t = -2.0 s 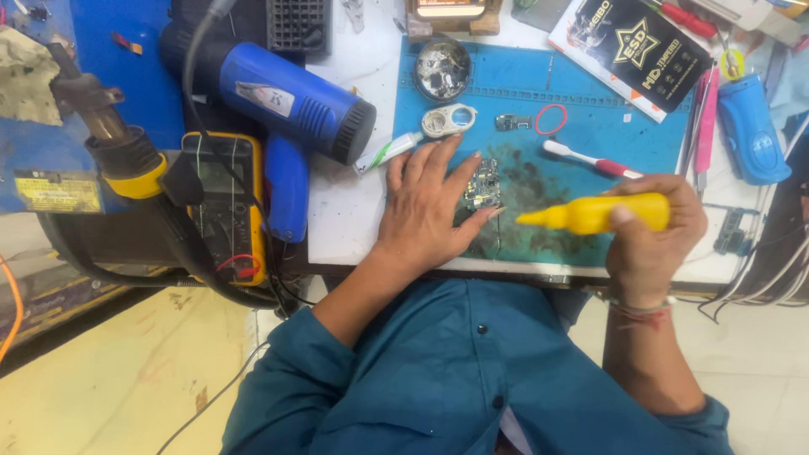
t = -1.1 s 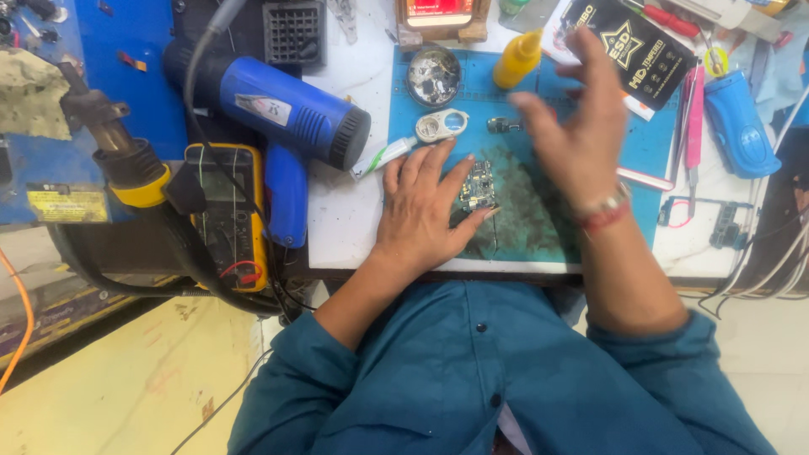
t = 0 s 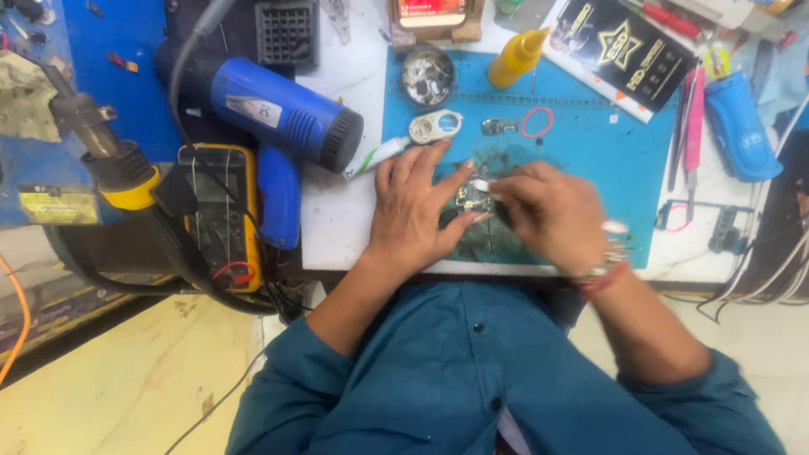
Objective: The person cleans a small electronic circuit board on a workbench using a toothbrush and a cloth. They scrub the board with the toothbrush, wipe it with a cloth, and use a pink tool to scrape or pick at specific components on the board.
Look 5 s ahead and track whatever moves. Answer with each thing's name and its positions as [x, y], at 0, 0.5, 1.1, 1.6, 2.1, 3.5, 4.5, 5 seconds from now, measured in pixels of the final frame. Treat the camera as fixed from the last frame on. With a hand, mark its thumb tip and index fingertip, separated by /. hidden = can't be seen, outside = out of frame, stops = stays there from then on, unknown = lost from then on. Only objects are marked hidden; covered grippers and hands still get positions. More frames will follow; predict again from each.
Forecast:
right hand: [496, 198]/[488, 189] [488, 197]/[479, 188] [497, 205]/[488, 197] [506, 210]/[492, 201] [507, 203]/[492, 193] [496, 204]/[487, 197] [480, 191]/[480, 185] [487, 190]/[487, 187]

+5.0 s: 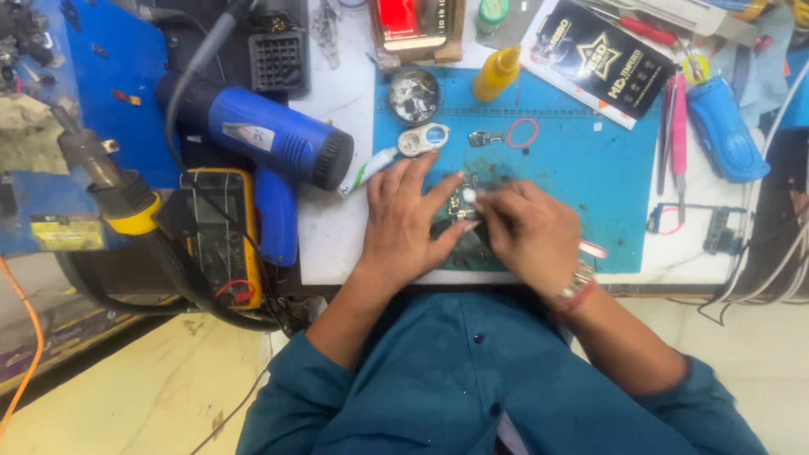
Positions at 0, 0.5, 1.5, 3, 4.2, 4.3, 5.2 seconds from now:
white and red toothbrush: [533, 224] [538, 231] [543, 238] [541, 233] [560, 227] [569, 222] [570, 231]
right hand: [481, 200]/[481, 197] [486, 204]/[486, 200] [491, 216]/[489, 211] [483, 211]/[481, 210] [515, 201]/[518, 193] [519, 197]/[524, 191] [501, 214]/[497, 206]

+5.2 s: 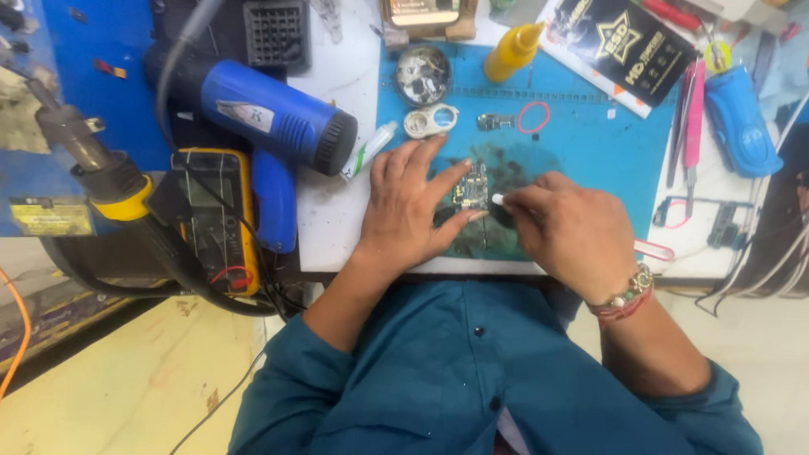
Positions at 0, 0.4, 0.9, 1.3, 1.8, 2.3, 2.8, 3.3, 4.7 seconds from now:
white and red toothbrush: [579, 226] [556, 212] [607, 189] [603, 181] stops
light blue cloth: [777, 76] [777, 76] [777, 76] [777, 76] [793, 104] [535, 228] [469, 256] [486, 252] [493, 212]
left hand: [474, 217]/[465, 166] [477, 216]/[468, 164] [474, 217]/[467, 165] [476, 222]/[458, 156] [479, 221]/[459, 156] [494, 260]/[478, 185] [470, 220]/[476, 222] [456, 203]/[460, 231] [474, 214]/[469, 166]
right hand: [508, 206]/[505, 198] [505, 199]/[506, 193] [570, 174]/[563, 168] [746, 96]/[753, 90] outside [583, 203]/[565, 212] [492, 256]/[478, 237] [504, 239]/[484, 234] [504, 228]/[499, 213]

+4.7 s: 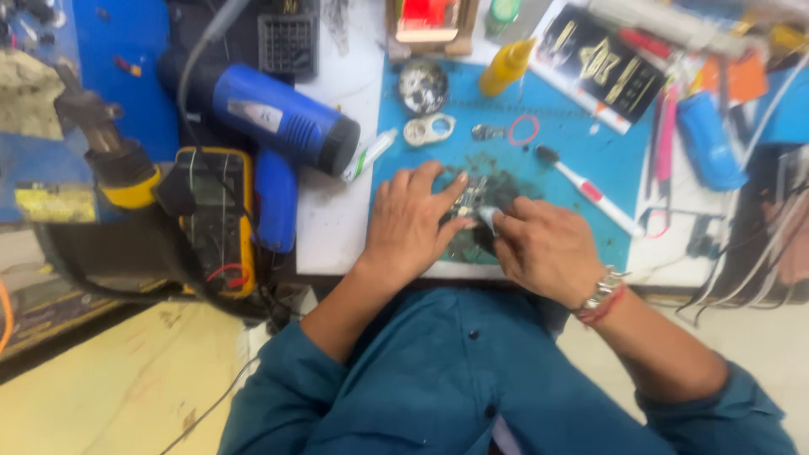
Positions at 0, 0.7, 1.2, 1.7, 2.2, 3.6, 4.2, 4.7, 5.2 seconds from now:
light blue cloth: [490, 220] [486, 202] [485, 257] [497, 253] [497, 255] [505, 241] [513, 236] [494, 230] [501, 221]
left hand: [470, 226]/[466, 180] [471, 227]/[469, 183] [477, 252]/[484, 197] [459, 225]/[465, 224] [479, 237]/[486, 238] [425, 249]/[436, 258] [503, 253]/[516, 211] [477, 216]/[493, 200] [463, 207]/[477, 195]
right hand: [499, 240]/[494, 225] [494, 228]/[491, 212] [506, 266]/[486, 252] [536, 216]/[517, 212] [525, 257]/[521, 245] [556, 244]/[550, 226] [536, 237]/[531, 215] [508, 222]/[507, 192] [524, 223]/[506, 213]

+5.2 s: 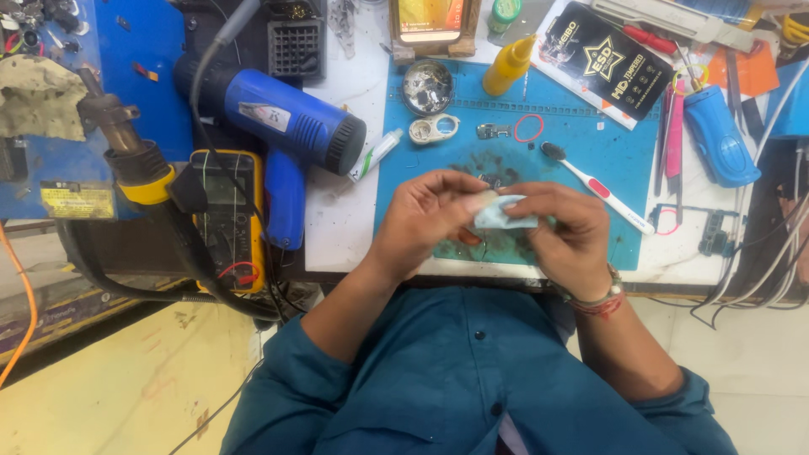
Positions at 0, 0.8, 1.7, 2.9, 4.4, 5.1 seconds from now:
light blue cloth: [503, 212] [498, 210] [523, 191] [482, 200] [483, 214] [485, 221]
left hand: [468, 202]/[482, 191] [484, 220]/[493, 204] [479, 226]/[483, 157] [474, 222]/[480, 174] stops
right hand: [528, 218]/[510, 208] [491, 225]/[500, 201] [520, 200]/[526, 175] [487, 205]/[489, 197] [493, 224]/[485, 213] [492, 228]/[483, 214]

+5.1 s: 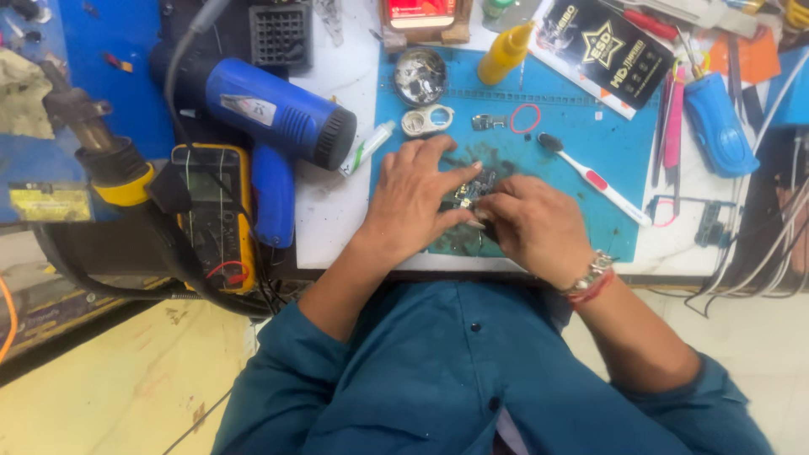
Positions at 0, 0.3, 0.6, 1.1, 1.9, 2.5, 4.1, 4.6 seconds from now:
light blue cloth: [482, 212] [478, 198] [470, 196] [484, 197] [492, 197] [495, 203] [502, 193] [501, 193]
left hand: [472, 220]/[480, 166] [470, 218]/[480, 165] [470, 217]/[478, 164] [475, 218]/[478, 166] [478, 217]/[478, 166] [475, 220]/[471, 162] [418, 53]/outside [414, 28]/outside
right hand: [488, 219]/[479, 205] [485, 210]/[478, 200] [480, 205]/[475, 197] [484, 197]/[494, 193] [494, 198]/[498, 193] [493, 205]/[500, 200] [494, 195]/[505, 186] [493, 195]/[504, 185]

